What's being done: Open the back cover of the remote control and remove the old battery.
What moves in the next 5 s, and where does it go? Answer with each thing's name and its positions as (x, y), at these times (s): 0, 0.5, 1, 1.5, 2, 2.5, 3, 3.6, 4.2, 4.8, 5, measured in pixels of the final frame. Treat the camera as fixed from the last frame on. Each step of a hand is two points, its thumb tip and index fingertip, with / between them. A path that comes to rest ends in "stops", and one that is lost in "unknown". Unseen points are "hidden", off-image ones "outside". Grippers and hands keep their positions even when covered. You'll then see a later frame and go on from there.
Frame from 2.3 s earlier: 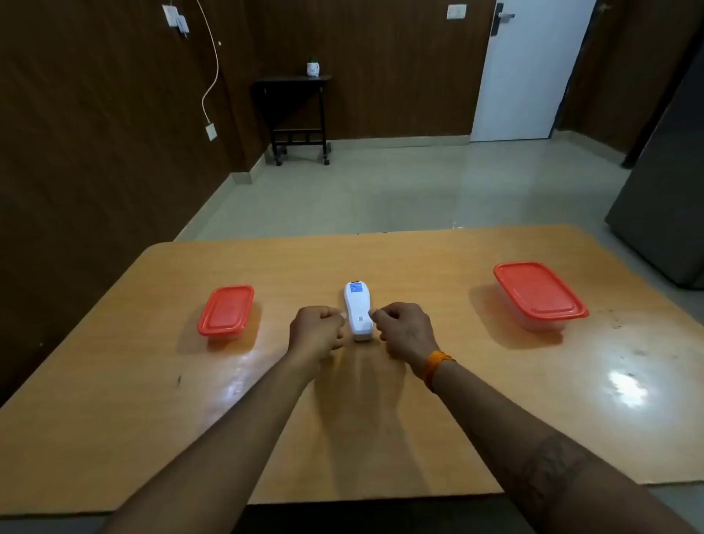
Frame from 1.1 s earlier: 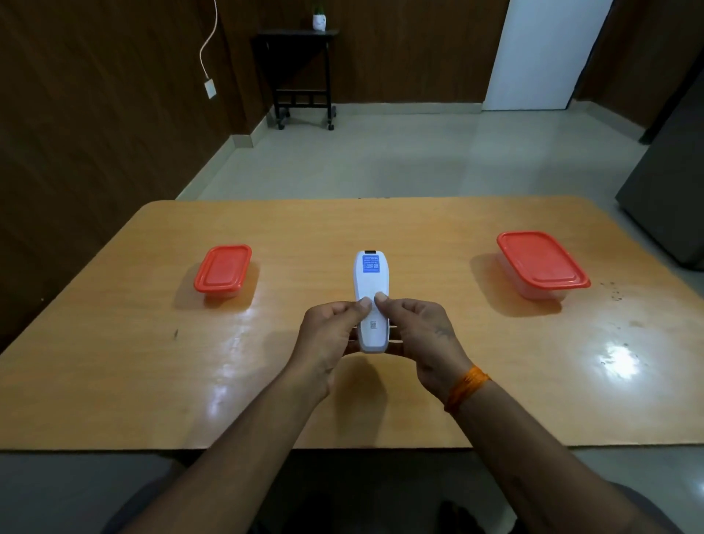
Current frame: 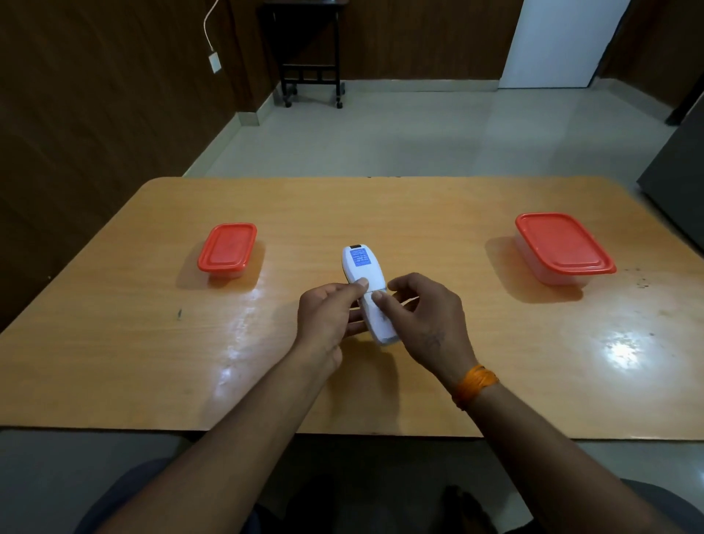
white remote control: (370, 293) (371, 300) (377, 314) stops
white battery cover: (380, 319) (396, 296) (431, 309) (437, 313) stops
red battery: hidden (380, 319) (384, 329) (375, 330) hidden hidden hidden (362, 304) stops
left hand: (366, 284)/(368, 292) (367, 294)/(365, 298) (376, 302)/(365, 312) (367, 305)/(351, 296) (391, 356)/(363, 292) (392, 354)/(366, 289) (380, 327)/(369, 293) (365, 314)/(366, 304) (366, 313)/(369, 303) stops
right hand: (376, 291)/(392, 286) (390, 298)/(404, 286) (419, 313)/(444, 308) (409, 303)/(419, 292) (375, 321)/(374, 318) (371, 319)/(375, 321) (376, 308)/(388, 304) (384, 333)/(380, 306) (377, 329)/(374, 305) (379, 332)/(371, 320) (377, 339)/(364, 333)

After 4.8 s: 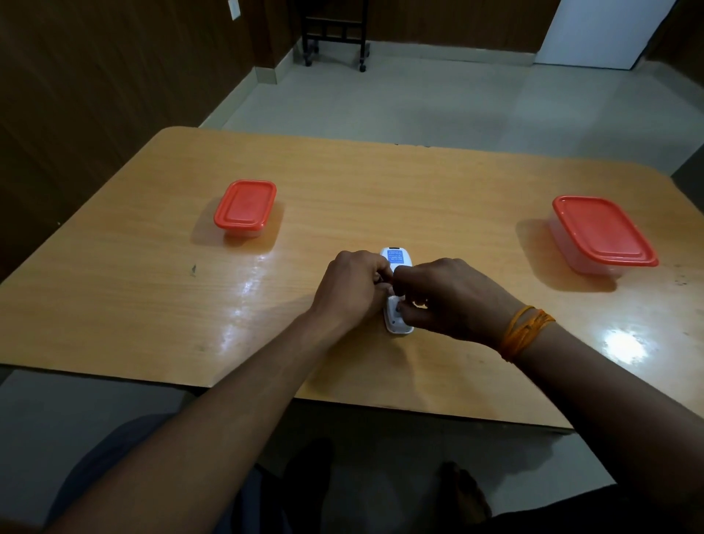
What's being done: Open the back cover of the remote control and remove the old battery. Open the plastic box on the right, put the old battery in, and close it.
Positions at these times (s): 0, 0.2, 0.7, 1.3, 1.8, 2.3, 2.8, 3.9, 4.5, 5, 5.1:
red battery: (381, 276) (380, 276) (378, 276) (421, 281) (520, 326) (520, 325) hidden (518, 332) stops
red battery: hidden hidden hidden (465, 296) (548, 329) (543, 328) (548, 339) stops
large clear plastic box: (595, 252) (595, 252) (595, 252) (595, 252) (595, 252) (595, 252) (595, 252) (555, 261) (536, 265) (540, 257) (535, 259)
large red lid: (604, 231) (604, 231) (604, 231) (604, 231) (604, 231) (604, 231) (604, 231) (575, 235) (549, 245) (554, 242) (548, 242)
left hand: (385, 289)/(395, 284) (385, 286)/(393, 280) (386, 287)/(391, 277) (429, 293)/(426, 281) (527, 325)/(512, 326) (531, 323)/(511, 324) (556, 307)/(544, 297) (583, 277)/(527, 207) (566, 280)/(510, 228) (583, 280)/(519, 220) (573, 280)/(516, 221)
right hand: (403, 305)/(395, 292) (400, 312)/(387, 305) (400, 307)/(403, 299) (464, 297)/(468, 299) (546, 330)/(553, 339) (539, 327)/(554, 336) (596, 295)/(600, 316) (597, 267)/(606, 257) (574, 272)/(576, 260) (581, 266)/(591, 243) (582, 270)/(588, 248)

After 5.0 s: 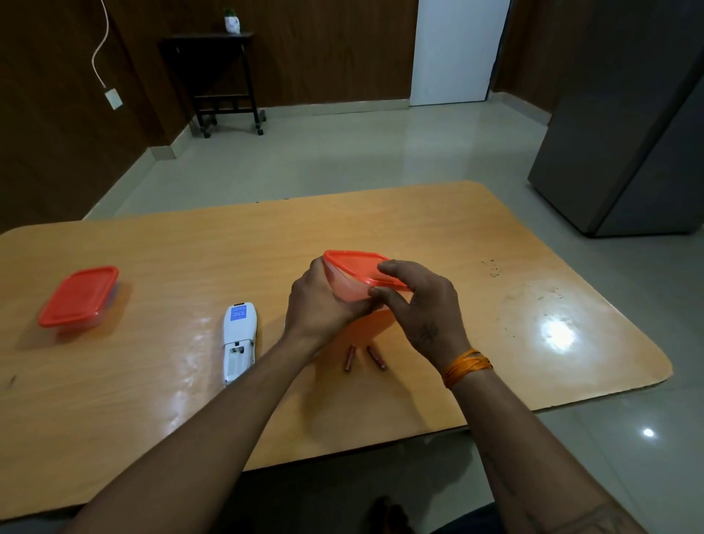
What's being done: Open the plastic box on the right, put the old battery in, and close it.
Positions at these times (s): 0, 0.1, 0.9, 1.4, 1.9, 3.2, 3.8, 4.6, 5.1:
red battery: (350, 358) (350, 358) (350, 358) (350, 358) (350, 358) (346, 278) (352, 287) (361, 301) hidden
large red lid: (366, 269) (363, 269) (421, 256) (432, 296) (429, 300) (429, 300) (429, 300) (440, 296) (391, 242)
left hand: (383, 298)/(333, 256) (377, 300)/(331, 257) (353, 309)/(312, 269) (362, 308)/(315, 280) (352, 322)/(337, 302) (341, 276)/(329, 277) (349, 263)/(349, 272) (443, 339)/(420, 301) (335, 230)/(353, 255)
right hand: (376, 287)/(383, 265) (383, 289)/(387, 269) (451, 249)/(447, 253) (462, 275)/(483, 268) (414, 292)/(423, 287) (372, 266)/(376, 266) (435, 265)/(441, 269) (462, 302)/(469, 317) (430, 264)/(432, 262)

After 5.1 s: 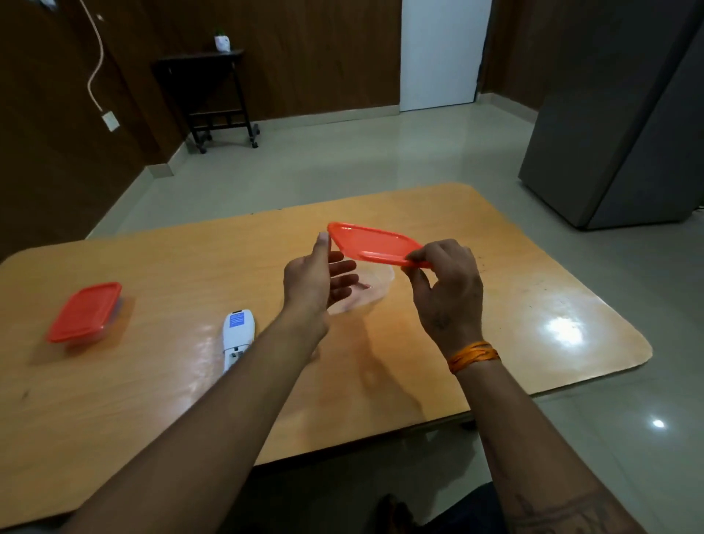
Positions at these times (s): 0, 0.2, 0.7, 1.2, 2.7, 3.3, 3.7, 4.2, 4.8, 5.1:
large clear plastic box: (361, 284) (361, 284) (361, 284) (351, 290) (349, 288) (355, 314) (359, 313) (365, 288) (432, 235) (448, 212)
large red lid: (377, 244) (364, 257) (349, 268) (352, 272) (350, 276) (356, 303) (360, 303) (365, 277) (431, 225) (447, 202)
left hand: (323, 236)/(342, 259) (322, 253)/(319, 264) (311, 266)/(304, 280) (319, 269)/(306, 269) (315, 247)/(329, 279) (332, 237)/(335, 279) (334, 243)/(335, 282) (331, 283)/(329, 302) (416, 232)/(408, 233) (440, 211)/(433, 208)
right hand: (414, 263)/(416, 261) (406, 274)/(401, 263) (392, 261)/(392, 253) (395, 265)/(393, 258) (375, 253)/(372, 266) (382, 249)/(374, 292) (384, 248)/(380, 291) (396, 251)/(395, 277) (456, 237)/(466, 215) (469, 205)/(477, 199)

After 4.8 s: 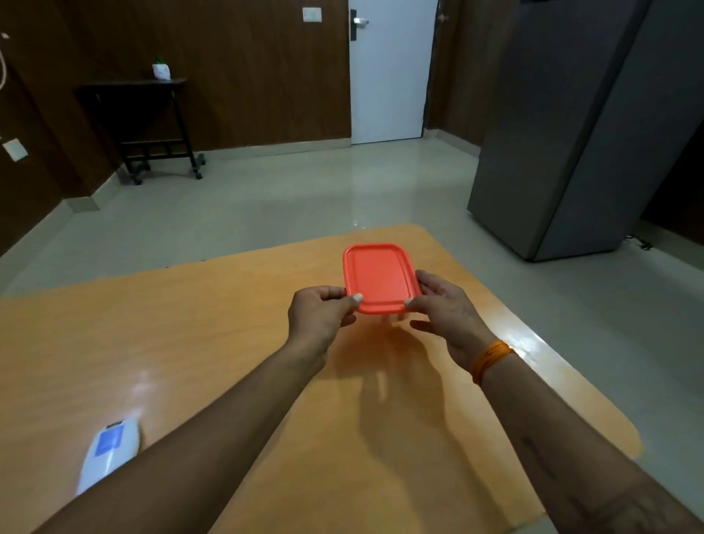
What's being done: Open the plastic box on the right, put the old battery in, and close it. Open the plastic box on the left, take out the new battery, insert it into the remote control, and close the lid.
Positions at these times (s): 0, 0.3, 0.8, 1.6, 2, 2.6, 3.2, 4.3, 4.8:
large clear plastic box: (382, 293) (399, 259) (409, 238) (399, 236) stops
large red lid: (381, 277) (399, 245) (409, 224) (398, 223) stops
left hand: (361, 297)/(351, 296) (390, 263)/(381, 260) (398, 237)/(393, 240) (307, 265)/(326, 279) (45, 383)/(103, 393) outside outside outside outside
right hand: (408, 300)/(418, 271) (421, 255)/(430, 247) (427, 234)/(439, 228) (377, 272)/(370, 276) (175, 373)/(168, 375) outside outside outside outside

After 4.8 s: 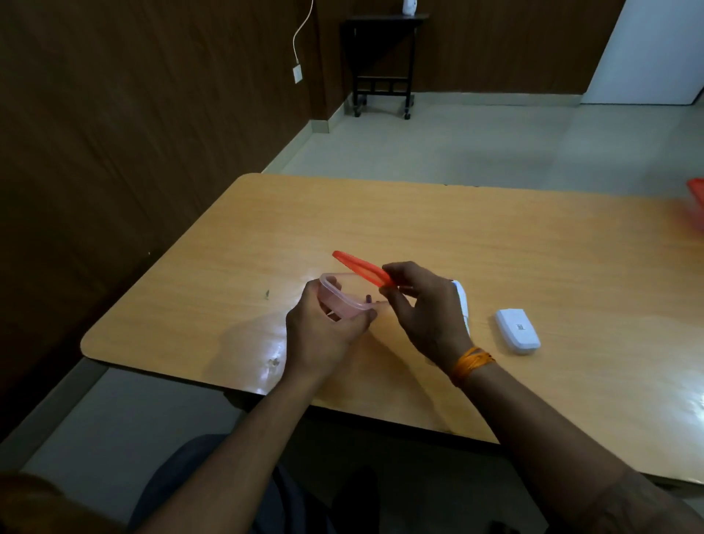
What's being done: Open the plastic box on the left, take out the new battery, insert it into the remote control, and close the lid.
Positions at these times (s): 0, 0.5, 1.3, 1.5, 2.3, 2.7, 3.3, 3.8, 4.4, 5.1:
small clear plastic box: (350, 298) (310, 288) (303, 293) stops
small red lid: (364, 270) (375, 250) (364, 288) stops
blue battery: hidden (325, 290) (317, 287) (317, 287) (308, 273) (415, 289) (458, 321) (461, 332) (458, 326) (456, 327)
left hand: (378, 308)/(338, 277) (327, 304)/(292, 278) (312, 340)/(253, 291) (312, 339)/(253, 290) (308, 334)/(248, 289) (382, 349)/(357, 288) (473, 358)/(434, 296) (467, 351)/(440, 300) (464, 350)/(441, 301) (469, 351)/(441, 302)
right hand: (387, 286)/(386, 268) (388, 261)/(386, 261) (375, 273)/(392, 271) (342, 274)/(354, 279) (312, 277)/(326, 283) (409, 297)/(416, 308) (463, 324)/(471, 319) (464, 331)/(459, 326) (460, 329)/(467, 332) (460, 332)/(463, 331)

